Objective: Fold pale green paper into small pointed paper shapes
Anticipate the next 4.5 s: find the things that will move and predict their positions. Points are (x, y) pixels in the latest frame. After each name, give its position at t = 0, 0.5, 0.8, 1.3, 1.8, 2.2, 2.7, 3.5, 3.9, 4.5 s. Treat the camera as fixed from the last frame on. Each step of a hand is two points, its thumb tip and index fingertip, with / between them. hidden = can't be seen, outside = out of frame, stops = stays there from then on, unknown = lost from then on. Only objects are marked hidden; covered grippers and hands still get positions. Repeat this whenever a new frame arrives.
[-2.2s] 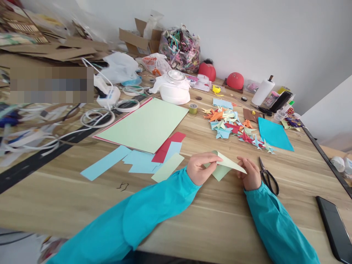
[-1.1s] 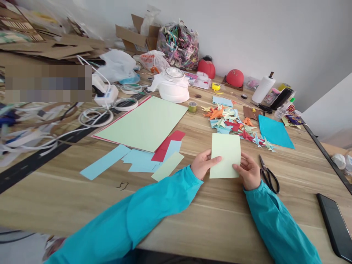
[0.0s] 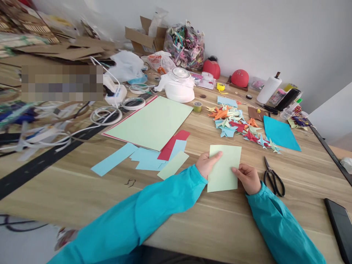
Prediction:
pale green paper square: (224, 168) (225, 174) (225, 181) (226, 177) (218, 159) (214, 152) (219, 156) (217, 151) (217, 150) (214, 148)
black-handled scissors: (271, 175) (271, 175) (271, 175) (271, 175) (271, 175) (271, 175) (270, 172) (248, 169) (246, 161) (255, 175)
left hand: (224, 152)/(225, 155) (229, 162)/(229, 162) (233, 169)/(231, 167) (232, 166)/(230, 165) (220, 149)/(217, 151) (213, 143)/(210, 142) (222, 159)/(219, 149) (220, 153)/(217, 144) (219, 149)/(216, 140) (214, 144)/(213, 140)
right hand: (232, 169)/(233, 173) (236, 167)/(238, 173) (242, 161)/(242, 168) (240, 163)/(241, 173) (232, 170)/(236, 179) (238, 164)/(239, 174) (270, 178)/(274, 173) (253, 177)/(253, 169) (248, 167)/(249, 158) (269, 165)/(239, 163)

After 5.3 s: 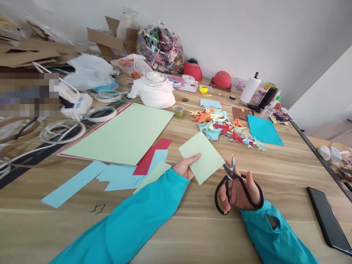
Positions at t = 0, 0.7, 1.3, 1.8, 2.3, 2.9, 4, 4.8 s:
left hand: (202, 154)/(201, 147) (201, 154)/(203, 149) (204, 157)/(204, 150) (208, 159)/(205, 149) (209, 161)/(204, 149) (209, 163)/(204, 149) (208, 165)/(205, 152) (208, 165)/(206, 153)
right hand: (247, 170)/(221, 167) (243, 175)/(223, 164) (240, 180)/(223, 164) (240, 179)/(223, 164) (239, 174)/(220, 167) (245, 170)/(220, 165) (244, 169)/(218, 168) (247, 168)/(221, 165)

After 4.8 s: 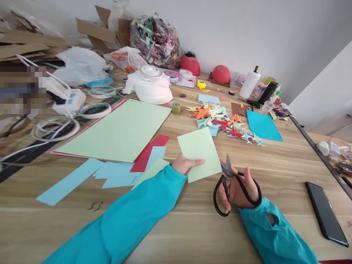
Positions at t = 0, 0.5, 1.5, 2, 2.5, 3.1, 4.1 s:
pale green paper square: (200, 154) (203, 158) (202, 160) (201, 159) (201, 159) (201, 158) (203, 162)
right hand: (246, 164)/(220, 161) (243, 164)/(217, 164) (238, 167)/(217, 175) (236, 169)/(216, 177) (237, 171)/(215, 182) (235, 171)/(216, 182) (238, 183)/(219, 178)

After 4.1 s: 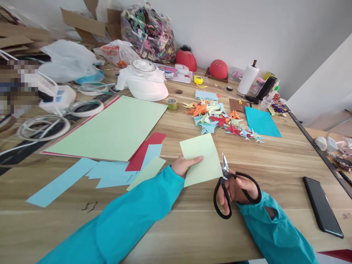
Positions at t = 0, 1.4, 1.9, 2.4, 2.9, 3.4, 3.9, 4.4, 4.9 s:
right hand: (235, 180)/(217, 176) (235, 173)/(216, 170) (238, 165)/(215, 167) (241, 161)/(216, 165) (239, 162)/(215, 166) (240, 163)/(217, 165) (236, 174)/(218, 176) (235, 170)/(215, 174) (236, 164)/(216, 166)

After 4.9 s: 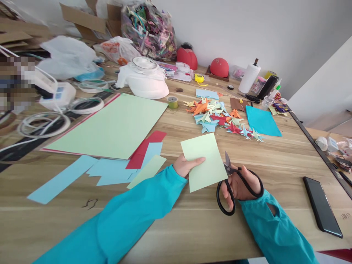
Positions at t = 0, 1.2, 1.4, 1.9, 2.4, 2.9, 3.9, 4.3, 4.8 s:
pale green paper square: (204, 161) (207, 166) (206, 166) (204, 163) (206, 166) (208, 170) (211, 176) (211, 175) (211, 180)
left hand: (207, 158)/(205, 149) (205, 157)/(205, 155) (206, 158)/(205, 154) (205, 156)/(204, 151) (206, 159)/(205, 154) (207, 162)/(208, 156) (205, 158)/(208, 159) stops
right hand: (236, 163)/(217, 165) (241, 162)/(218, 168) stops

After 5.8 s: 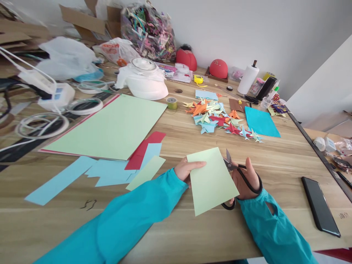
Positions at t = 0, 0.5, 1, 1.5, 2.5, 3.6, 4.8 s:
pale green paper square: (212, 180) (213, 184) (214, 183) (216, 187) (216, 193) (213, 191) (211, 181)
black-handled scissors: (236, 174) (236, 175) (238, 174) (239, 175) (236, 174) (247, 163) (249, 157)
left hand: (207, 163)/(209, 162) (209, 166)/(210, 169) (210, 167)/(210, 171) (207, 162)/(207, 170) (210, 167)/(208, 175) (209, 167)/(208, 175) (210, 165)/(205, 165)
right hand: (244, 157)/(220, 158) (244, 158)/(218, 162) (244, 157)/(221, 159) (247, 157)/(222, 160) (244, 158)/(220, 160) (257, 152)/(236, 148) (250, 161)/(250, 155)

